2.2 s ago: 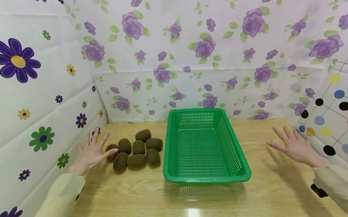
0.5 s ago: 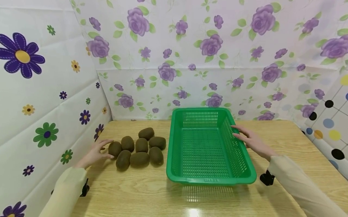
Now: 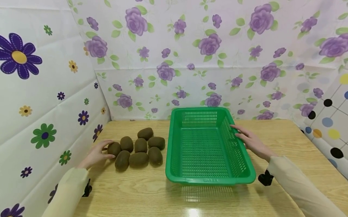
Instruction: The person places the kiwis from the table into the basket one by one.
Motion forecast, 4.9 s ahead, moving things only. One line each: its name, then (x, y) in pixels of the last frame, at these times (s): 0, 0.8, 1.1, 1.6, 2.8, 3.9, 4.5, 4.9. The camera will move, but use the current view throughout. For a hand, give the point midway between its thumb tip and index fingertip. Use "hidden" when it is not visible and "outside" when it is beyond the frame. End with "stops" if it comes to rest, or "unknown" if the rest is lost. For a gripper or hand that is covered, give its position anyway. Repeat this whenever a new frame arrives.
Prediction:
brown kiwi: (114, 149) (111, 151) (109, 149) (110, 143) (143, 127) (207, 140) (217, 151) (220, 161)
left hand: (114, 147) (112, 148) (109, 146) (109, 140) (141, 124) (203, 137) (214, 148) (217, 157)

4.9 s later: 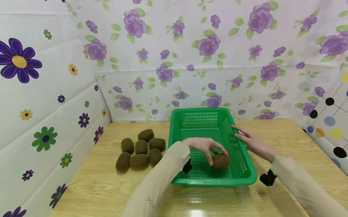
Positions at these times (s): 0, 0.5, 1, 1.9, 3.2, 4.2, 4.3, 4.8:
brown kiwi: (220, 162) (220, 169) stops
left hand: (217, 158) (218, 164) (219, 165) (211, 145) (139, 141) (119, 157) stops

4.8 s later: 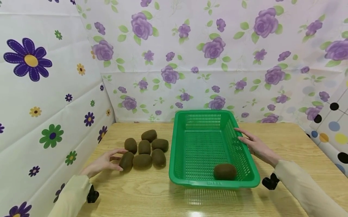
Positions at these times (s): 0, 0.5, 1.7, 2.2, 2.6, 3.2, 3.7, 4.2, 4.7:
brown kiwi: (127, 161) (127, 162) (125, 149) (133, 142) (143, 136) (160, 131) (180, 132) (197, 137) (211, 143)
left hand: (124, 158) (125, 159) (122, 146) (130, 140) (140, 134) (157, 129) (176, 130) (194, 135) (207, 140)

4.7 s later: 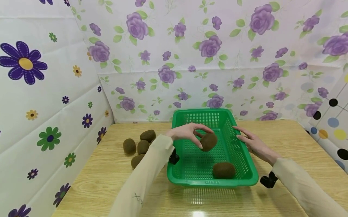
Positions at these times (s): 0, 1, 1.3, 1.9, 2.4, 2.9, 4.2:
brown kiwi: (208, 142) (216, 152) (218, 155) stops
left hand: (204, 139) (213, 148) (216, 152) (217, 153) (216, 144) (197, 131) (135, 130)

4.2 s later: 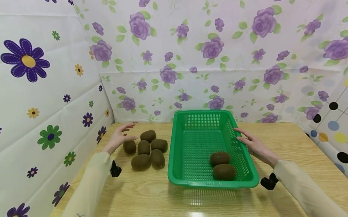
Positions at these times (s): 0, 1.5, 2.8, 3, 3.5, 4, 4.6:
brown kiwi: (129, 146) (129, 146) (130, 133) (135, 130) (151, 119) (171, 119) (197, 126)
left hand: (135, 130) (129, 143) (129, 131) (134, 128) (149, 118) (169, 117) (194, 124)

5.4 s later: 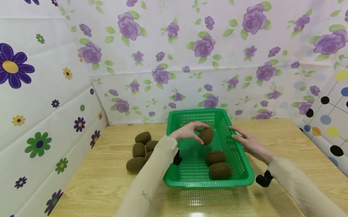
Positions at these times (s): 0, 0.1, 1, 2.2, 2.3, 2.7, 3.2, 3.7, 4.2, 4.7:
brown kiwi: (206, 136) (206, 137) (210, 145) stops
left hand: (204, 134) (204, 136) (208, 144) (204, 129) (199, 126) (176, 124) (152, 131) (138, 147) (132, 157) (132, 161)

